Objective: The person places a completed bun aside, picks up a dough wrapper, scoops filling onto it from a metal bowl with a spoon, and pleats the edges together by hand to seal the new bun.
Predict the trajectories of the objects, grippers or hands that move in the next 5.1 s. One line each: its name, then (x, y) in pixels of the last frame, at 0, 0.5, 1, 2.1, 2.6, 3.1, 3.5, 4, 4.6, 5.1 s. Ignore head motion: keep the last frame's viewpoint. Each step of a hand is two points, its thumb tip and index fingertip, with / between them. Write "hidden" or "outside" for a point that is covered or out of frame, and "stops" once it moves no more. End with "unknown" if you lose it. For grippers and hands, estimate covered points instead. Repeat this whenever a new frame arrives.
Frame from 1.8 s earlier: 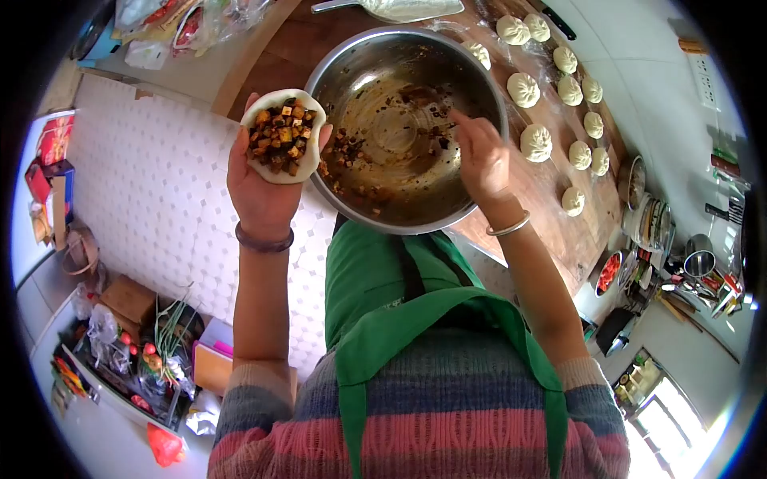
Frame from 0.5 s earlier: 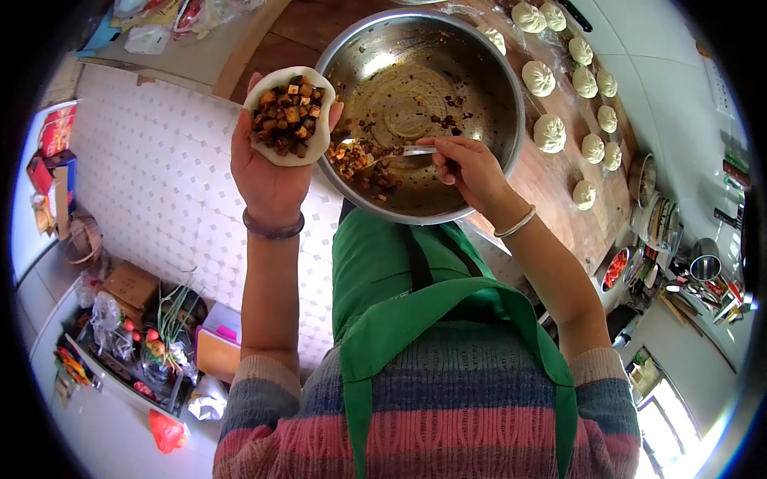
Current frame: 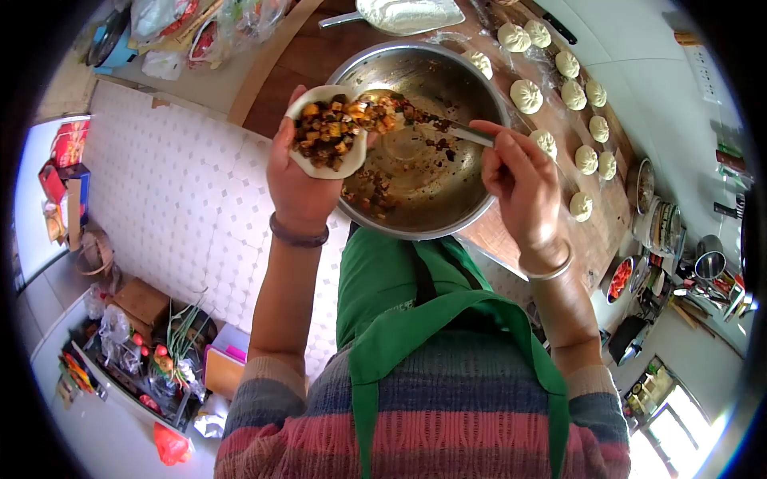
dough bun with diced filling: (326, 132) (374, 122) (375, 122) (294, 152) (289, 153) (290, 155) (290, 156) (292, 155) (293, 152) (360, 133)
metal spoon: (429, 121) (421, 120) (432, 116) (421, 134) (378, 124) (372, 185) (403, 180) (411, 187) (401, 183) (440, 109)
left hand: (289, 122)/(306, 87) (332, 100)/(357, 69) (335, 100)/(360, 69) (250, 153)/(267, 116) (247, 155)/(262, 121) unknown
right hand: (503, 137)/(475, 128) (469, 188)/(466, 161) (474, 192)/(471, 167) (455, 154)/(446, 142) (418, 157)/(408, 140) (409, 212)/(393, 195) (434, 193)/(422, 179) (444, 179)/(433, 181) (446, 168)/(428, 175) (490, 152)/(478, 129)

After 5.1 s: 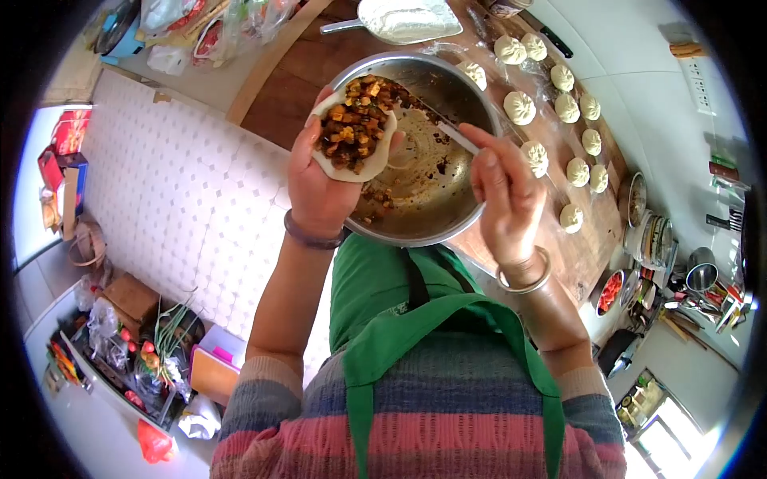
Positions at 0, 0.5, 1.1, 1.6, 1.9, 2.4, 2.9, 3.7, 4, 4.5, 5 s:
dough bun with diced filling: (352, 134) (374, 122) (376, 122) (375, 124) (375, 133) (372, 140) (355, 148) (483, 204) (501, 208) (516, 211) (519, 218)
metal spoon: (429, 113) (419, 113) (477, 102) (461, 115) (437, 133) (441, 133) (443, 196) hidden hidden hidden hidden
left hand: (313, 117)/(338, 86) (336, 99)/(360, 70) (337, 100)/(364, 67) (337, 105)/(358, 73) (337, 112)/(362, 80) (338, 115)/(363, 87) (322, 125)/(343, 98) (468, 166)/(495, 148) (493, 172)/(515, 153) (511, 178)/(526, 157) (522, 185)/(537, 168)
right hand: (476, 156)/(465, 133) (463, 183)/(457, 156) (530, 158)/(513, 134) (508, 181)/(501, 157) (512, 152)/(485, 139) (517, 151)/(488, 138) (457, 230)/(453, 213) (504, 226)/(517, 212) (521, 225)/(530, 213) (540, 227)/(544, 217) (546, 226)/(547, 216)

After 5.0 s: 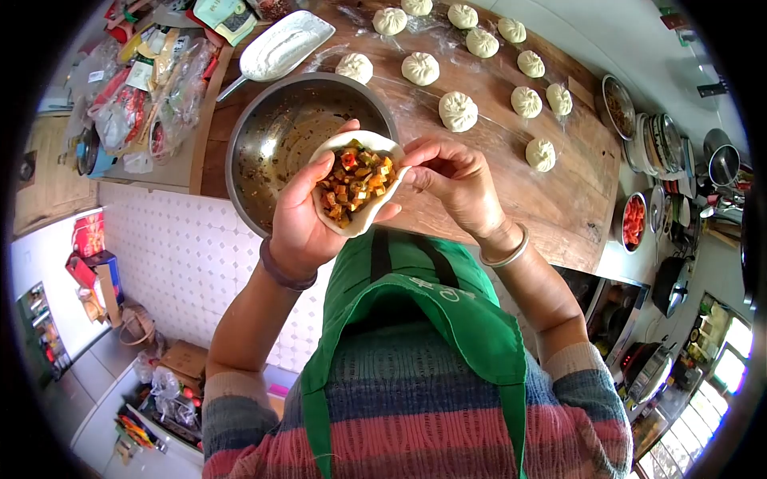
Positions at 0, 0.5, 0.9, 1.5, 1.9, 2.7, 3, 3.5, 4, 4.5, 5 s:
dough bun with diced filling: (356, 183) (360, 189) (360, 190) (359, 190) (358, 185) (353, 181) (355, 159) (350, 166) (350, 154) (355, 167) (358, 137)
left hand: (323, 154)/(359, 125) (350, 167)/(376, 151) (373, 179)/(386, 158) (372, 182)/(389, 162) (373, 179)/(392, 162) (371, 163)/(391, 152) (372, 161)/(384, 130) (371, 165)/(384, 151) (361, 127)/(383, 126) (374, 150)/(386, 154) (350, 71)/(378, 113)
right hand: (407, 176)/(403, 164) (409, 189)/(409, 174) (407, 193)/(405, 181) (407, 188)/(406, 177) (406, 183)/(402, 171) (402, 174)/(402, 166) (400, 162)/(400, 149) (393, 163)/(391, 154) (399, 157)/(396, 146) (392, 161)/(387, 146) (404, 135)/(404, 128)

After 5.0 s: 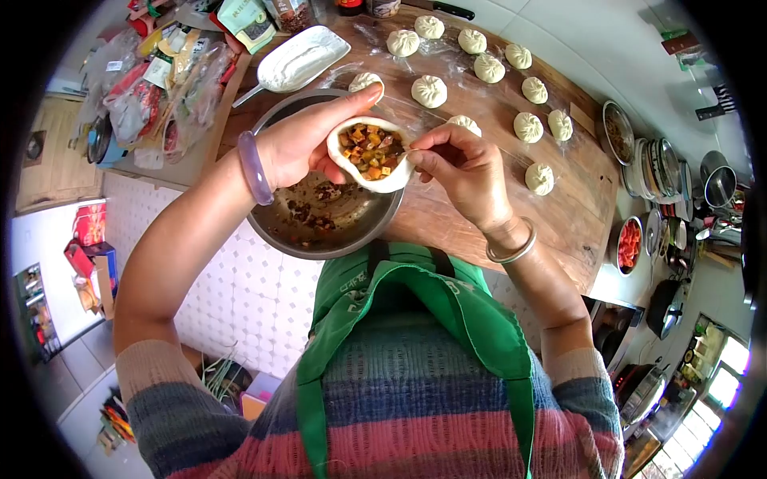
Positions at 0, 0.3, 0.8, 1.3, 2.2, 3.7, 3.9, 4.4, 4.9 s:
dough bun with diced filling: (372, 154) (373, 160) (378, 136) (378, 147) (387, 157) (380, 179) (381, 181) (387, 157) (387, 174)
left hand: (369, 93)/(390, 134) (352, 82)/(395, 138) (370, 108)/(392, 104) (381, 128)/(397, 121) (392, 134)/(410, 128) (393, 166)/(416, 157) (394, 163)/(415, 153) (390, 133)/(411, 125) (404, 151)/(421, 140)
right hand: (413, 156)/(414, 149) (412, 157)/(413, 153) (412, 147)/(415, 142) (413, 156)/(417, 145) (419, 165)/(419, 152) (414, 173)/(408, 160) (414, 169)/(410, 159) stops

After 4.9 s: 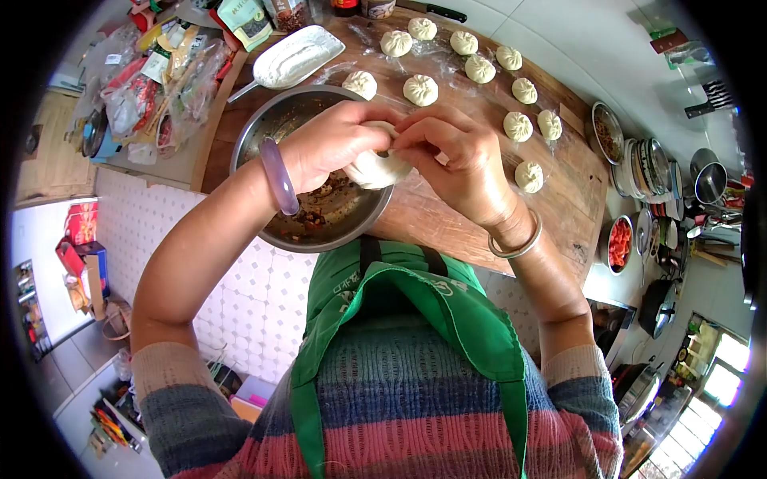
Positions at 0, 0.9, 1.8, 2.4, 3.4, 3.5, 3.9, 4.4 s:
dough bun with diced filling: (379, 159) (383, 130) (381, 125) (380, 148) (389, 133) (384, 133) (402, 136) (389, 125)
left hand: (395, 138)/(412, 129) (349, 49)/(411, 91) (339, 50)/(414, 81) (367, 62)/(417, 109) (313, 51)/(421, 75) (302, 73)/(404, 54) (289, 56)/(393, 29) (354, 135)/(339, 14)
right hand: (405, 150)/(404, 141) (411, 135)/(413, 118) (411, 134)/(413, 119) (408, 153)/(409, 137) (426, 136)/(434, 127) (416, 139)/(421, 129) (442, 123)/(450, 111) (444, 97)/(429, 89)

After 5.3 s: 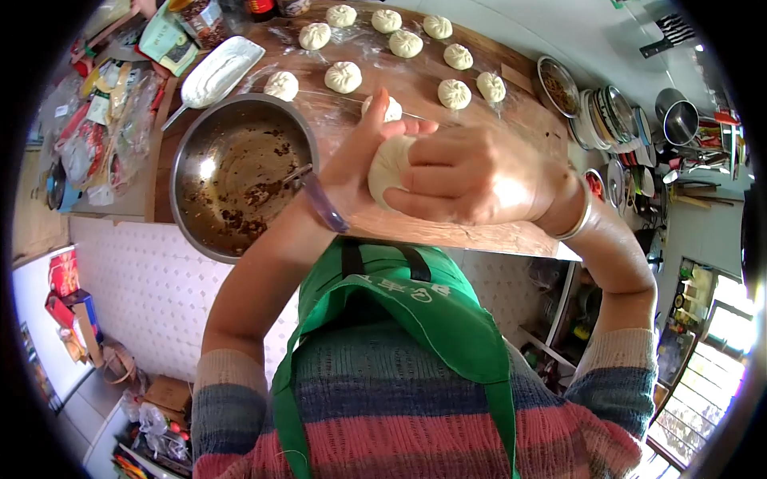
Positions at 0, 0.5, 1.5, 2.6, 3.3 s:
dough bun with diced filling: (395, 171) (420, 180) (418, 159) (404, 168) (388, 184)
left hand: (377, 89)/(436, 135) (417, 123)/(423, 147) (365, 133)/(386, 137) (372, 147)/(374, 132) (299, 255)/(304, 241)
right hand: (421, 192)/(390, 187) (432, 188)/(422, 178) (438, 164)/(422, 156) (428, 171)/(419, 157) (384, 199)/(375, 170)

